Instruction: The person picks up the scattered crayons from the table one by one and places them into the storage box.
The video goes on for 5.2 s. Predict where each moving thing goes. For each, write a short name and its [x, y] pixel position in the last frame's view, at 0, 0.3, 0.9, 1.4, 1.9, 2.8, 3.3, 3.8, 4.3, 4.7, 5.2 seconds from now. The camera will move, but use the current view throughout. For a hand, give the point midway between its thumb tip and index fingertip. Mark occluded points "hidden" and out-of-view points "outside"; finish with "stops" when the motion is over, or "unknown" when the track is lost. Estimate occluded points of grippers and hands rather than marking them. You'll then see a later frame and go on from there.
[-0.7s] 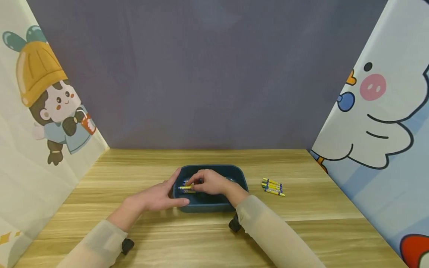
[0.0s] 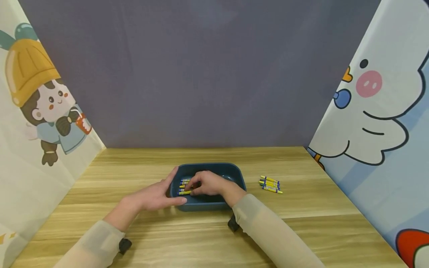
pale yellow crayon with yellow wrapper: [269, 179] [269, 179] [269, 179] [269, 179] [269, 179] [272, 180] [274, 178] [260, 167] [229, 172] [206, 180] [188, 189]
right hand: [189, 194] [189, 195] [187, 189] [219, 170] [262, 172] [276, 178] [279, 180] [265, 169] [236, 173] [211, 181] [193, 190]

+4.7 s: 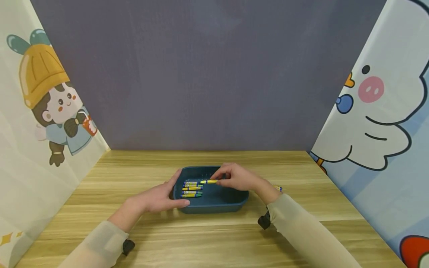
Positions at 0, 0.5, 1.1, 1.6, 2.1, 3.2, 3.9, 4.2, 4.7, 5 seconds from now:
pale yellow crayon with yellow wrapper: [210, 182] [192, 191] [190, 198] stops
right hand: [215, 184] [196, 192] [193, 200] [194, 200] [194, 195] [280, 194] [283, 198] [283, 201] [276, 201] [274, 199]

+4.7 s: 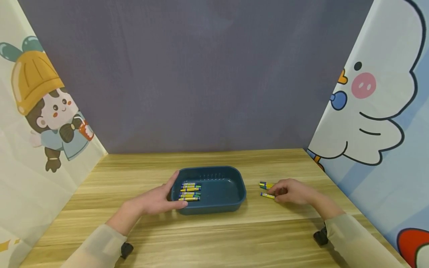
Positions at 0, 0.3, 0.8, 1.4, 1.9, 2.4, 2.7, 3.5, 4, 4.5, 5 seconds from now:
white-tipped crayon with yellow wrapper: [270, 196] [269, 195] [253, 182] [216, 182] [192, 183] [191, 190] stops
right hand: [274, 199] [272, 198] [258, 184] [219, 184] [196, 185] [195, 190] [194, 191] [194, 192] [194, 191] [199, 179] [257, 172]

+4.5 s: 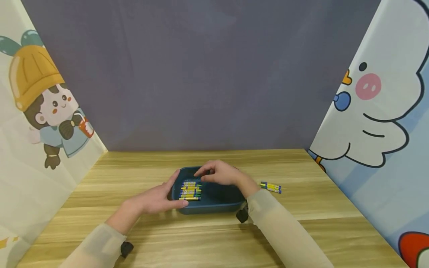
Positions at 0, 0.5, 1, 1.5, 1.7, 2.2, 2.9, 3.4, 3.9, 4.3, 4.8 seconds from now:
gray-blue crayon with yellow wrapper: [271, 184] [271, 184] [271, 184] [274, 183] [274, 184] [275, 183] [261, 167] [223, 169] [194, 193] [190, 199] [190, 201]
right hand: [200, 179] [259, 172] [275, 183] [280, 182] [281, 182] [280, 184] [266, 170] [227, 172] [198, 195] [193, 201] [193, 203]

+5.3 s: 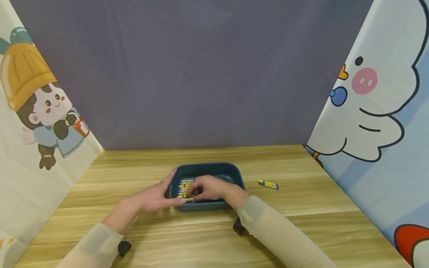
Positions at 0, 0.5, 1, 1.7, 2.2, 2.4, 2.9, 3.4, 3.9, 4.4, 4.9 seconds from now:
bright yellow crayon with yellow wrapper: [268, 183] [268, 183] [268, 183] [268, 183] [268, 183] [268, 183] [268, 183] [272, 181] [272, 181] [272, 179] [258, 169]
right hand: [191, 201] [190, 202] [190, 202] [217, 175] [263, 177] [269, 179] [272, 182] [276, 180] [279, 182] [277, 181] [264, 171]

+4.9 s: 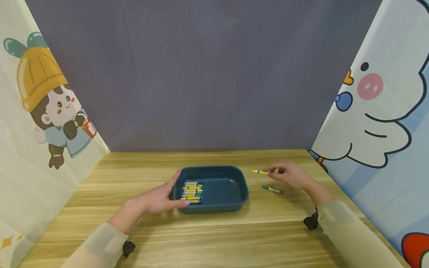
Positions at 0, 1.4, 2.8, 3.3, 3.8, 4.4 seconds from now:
bright yellow crayon with yellow wrapper: [262, 172] [195, 180] stops
right hand: [268, 175] [202, 181] [202, 180] [229, 169] [264, 182] [277, 193]

